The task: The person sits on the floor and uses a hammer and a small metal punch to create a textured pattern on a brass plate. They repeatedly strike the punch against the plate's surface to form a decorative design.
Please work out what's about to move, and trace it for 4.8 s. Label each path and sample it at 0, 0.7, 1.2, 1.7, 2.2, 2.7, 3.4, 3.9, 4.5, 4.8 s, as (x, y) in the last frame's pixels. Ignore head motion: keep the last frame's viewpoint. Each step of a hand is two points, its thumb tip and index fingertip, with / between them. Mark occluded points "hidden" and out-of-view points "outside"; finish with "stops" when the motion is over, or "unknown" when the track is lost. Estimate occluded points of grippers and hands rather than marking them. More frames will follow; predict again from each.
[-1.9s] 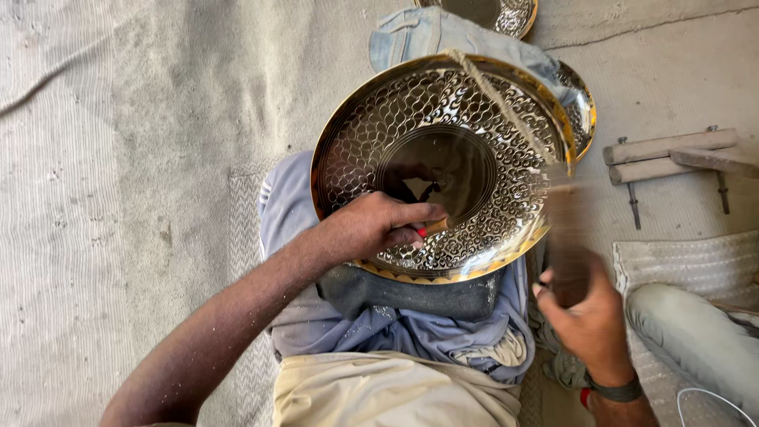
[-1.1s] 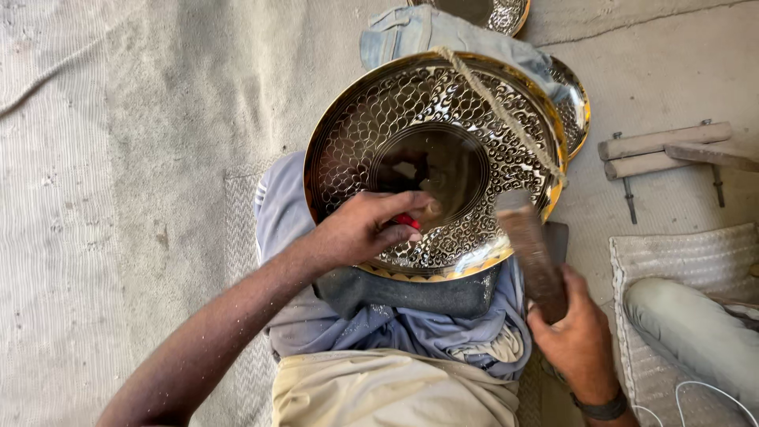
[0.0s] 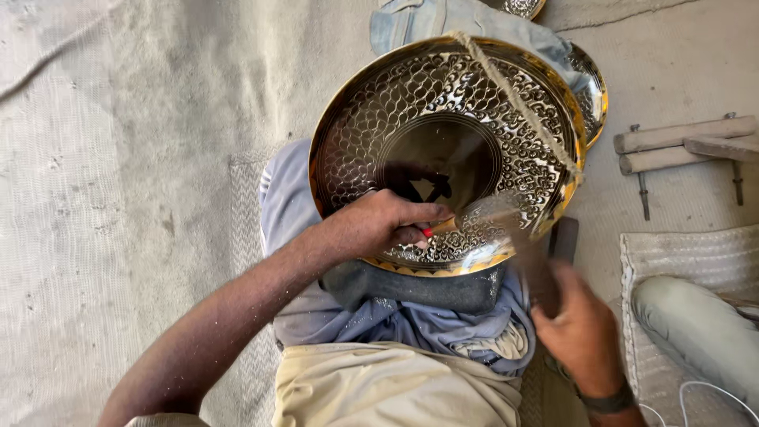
wooden mallet stick: (524, 259) (654, 263) (546, 266) (551, 259) (509, 262) (628, 115) (637, 217) (555, 230) (553, 241) (583, 232)
small punch with red band: (438, 228) (437, 229) (436, 226) (437, 232) (432, 231) (396, 220) (461, 198) stops
left hand: (423, 244)/(450, 216) (422, 245)/(445, 214) (421, 243)/(447, 215) (423, 242)/(453, 217) (418, 239)/(452, 220) (409, 238)/(400, 197) (458, 218)/(465, 179) (459, 220)/(468, 182) stops
right hand: (536, 308)/(554, 269) (567, 290)/(606, 260) (538, 297)/(560, 255) (539, 295)/(566, 255) (528, 311)/(549, 264) (545, 185)/(604, 153) (553, 268)/(590, 223) (590, 282)/(608, 230) (586, 284)/(605, 236) (579, 282)/(613, 234)

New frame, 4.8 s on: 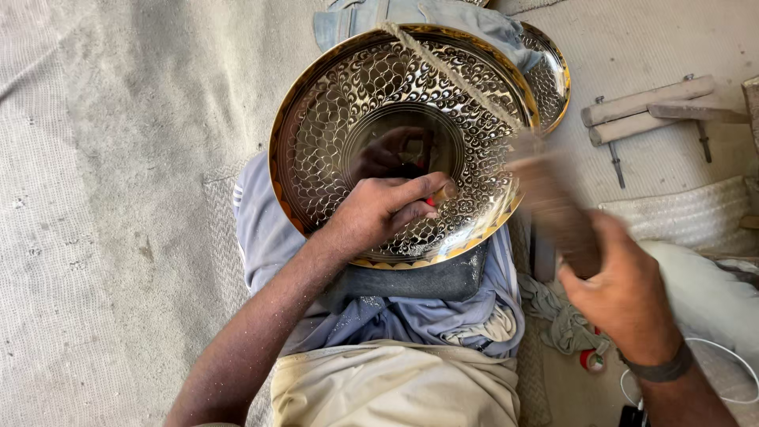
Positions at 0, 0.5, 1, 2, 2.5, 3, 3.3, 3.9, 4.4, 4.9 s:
wooden mallet stick: (560, 213) (559, 221) (526, 234) (571, 232) (570, 223) (499, 202) (508, 180) (525, 178) (626, 125) (503, 209)
small punch with red band: (438, 196) (440, 202) (438, 205) (441, 208) (395, 210) (388, 212) (391, 207) stops
left hand: (434, 219)/(443, 178) (435, 221)/(450, 182) (432, 220)/(453, 184) (428, 224)/(457, 190) (405, 225)/(393, 198) (404, 223)/(389, 188) (399, 222)/(390, 191) stops
right hand: (562, 263)/(588, 212) (557, 264)/(584, 214) (559, 279)/(571, 233) (547, 278)/(581, 239) (487, 281)/(516, 247) (566, 233)/(533, 174) (551, 240)/(551, 169) (558, 243)/(573, 167) (554, 231)/(557, 196) (573, 245)/(554, 186)

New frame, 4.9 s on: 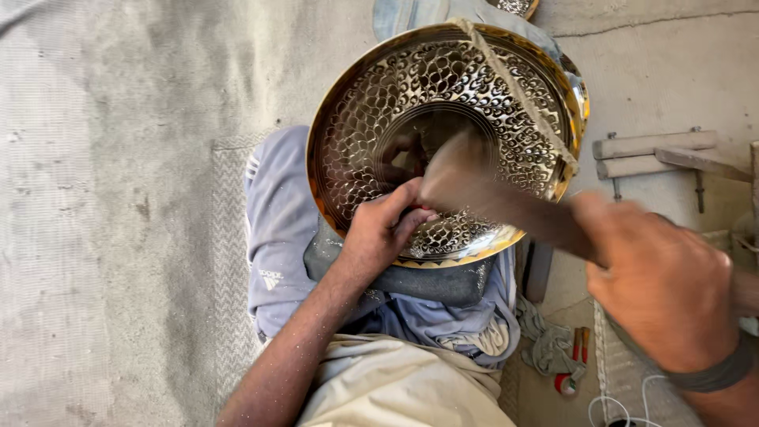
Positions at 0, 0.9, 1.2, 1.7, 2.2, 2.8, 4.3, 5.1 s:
wooden mallet stick: (534, 216) (538, 209) (642, 180) (561, 204) (638, 241) (519, 234) (573, 152) (563, 165)
small punch with red band: (425, 203) (428, 204) (429, 201) (429, 203) (379, 187) (398, 205) (410, 205) (410, 207)
left hand: (430, 218)/(427, 185) (429, 216)/(431, 183) (428, 218)/(427, 193) (426, 218)/(430, 188) (399, 202)/(386, 175) (406, 222)/(400, 193) (415, 224)/(412, 189) (414, 230)/(409, 196)
right hand: (596, 258)/(591, 201) (596, 254)/(588, 184) (583, 235)/(607, 207) (593, 260)/(612, 191) (557, 275)/(590, 253) (526, 278)/(551, 226) (545, 231)/(555, 179) (540, 234)/(550, 186)

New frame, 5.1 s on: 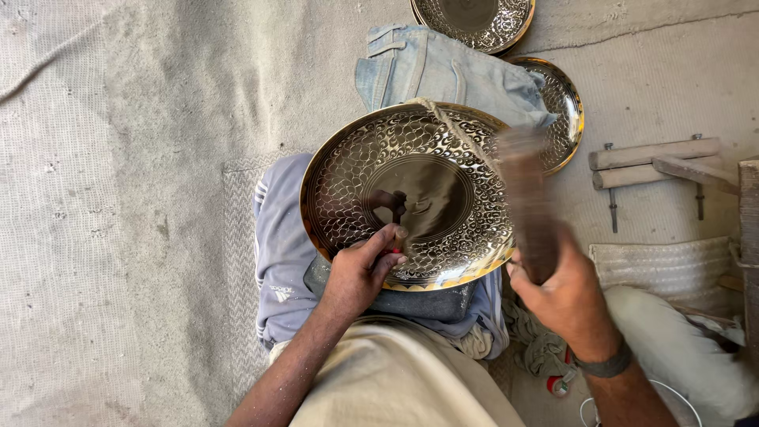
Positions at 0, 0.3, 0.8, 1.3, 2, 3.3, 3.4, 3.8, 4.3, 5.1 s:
wooden mallet stick: (530, 213) (481, 231) (538, 218) (491, 231) (481, 229) (491, 254) (481, 245) (476, 228) (495, 243) (492, 239)
small punch with red band: (397, 242) (399, 242) (399, 240) (391, 242) (389, 243) (392, 243) (393, 242) (368, 249) (377, 250) (377, 242)
left hand: (401, 262)/(396, 232) (401, 259)/(395, 227) (399, 260)/(394, 228) (399, 258)/(390, 231) (398, 258)/(388, 228) (395, 256)/(392, 226) (396, 258)/(391, 225) (381, 258)/(366, 233) (385, 259)/(371, 228) (386, 256)/(370, 226)
right hand: (507, 273)/(517, 232) (513, 273)/(520, 230) (513, 271)/(528, 227) (526, 275)/(530, 215) (511, 277)/(506, 219) (513, 290)/(515, 231) (516, 293)/(508, 232) (484, 291)/(501, 223) (497, 256)/(489, 199) (511, 251)/(491, 203)

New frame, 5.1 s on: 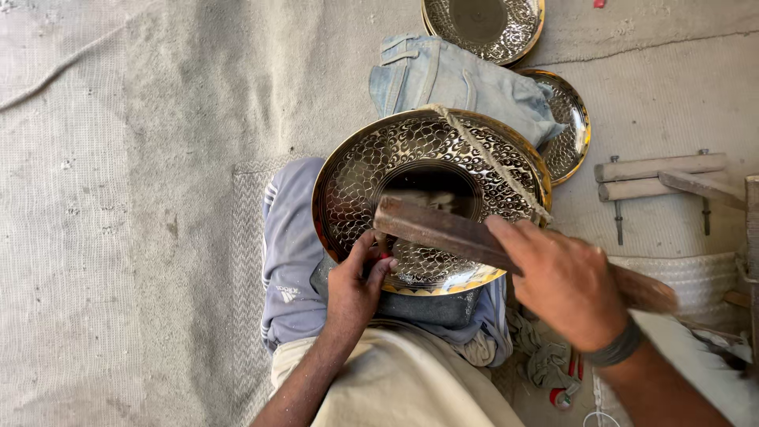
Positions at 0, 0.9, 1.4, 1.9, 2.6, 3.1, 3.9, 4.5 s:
wooden mallet stick: (498, 247) (475, 223) (487, 251) (536, 238) (573, 322) (527, 306) (525, 307) (563, 307)
small punch with red band: (383, 247) (380, 245) (386, 248) (372, 240) (448, 277) (448, 276) (450, 283) (455, 273)
left hand: (392, 261)/(376, 231) (390, 261)/(379, 232) (390, 262)/(379, 228) (382, 257)/(375, 227) (436, 292)/(464, 268) (438, 289)/(466, 268) (440, 290)/(470, 276) (441, 283)/(469, 263)
right hand: (516, 259)/(498, 211) (502, 269)/(492, 214) (513, 276)/(496, 218) (509, 289)/(549, 247) (511, 328)/(531, 322) (512, 333)/(538, 315) (510, 334)/(535, 319) (528, 331)/(557, 316)

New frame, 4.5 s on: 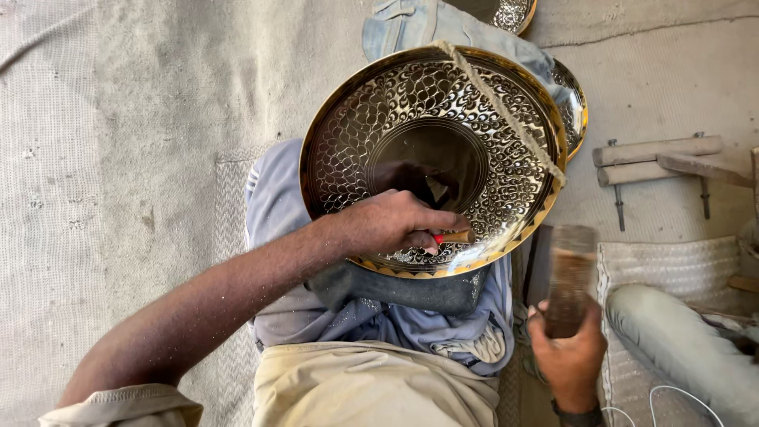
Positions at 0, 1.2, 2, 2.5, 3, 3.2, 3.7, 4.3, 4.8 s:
wooden mallet stick: (569, 285) (570, 283) (615, 291) (523, 291) (536, 286) (517, 283) (526, 284) (549, 288) (511, 284)
right hand: (533, 315)/(563, 296) (528, 314)/(557, 287) (532, 306)/(566, 288) (519, 323)/(547, 295) (520, 317)/(547, 294) (532, 310)/(555, 294) (524, 315)/(550, 294) (523, 311)/(551, 295) (524, 318)/(555, 292)

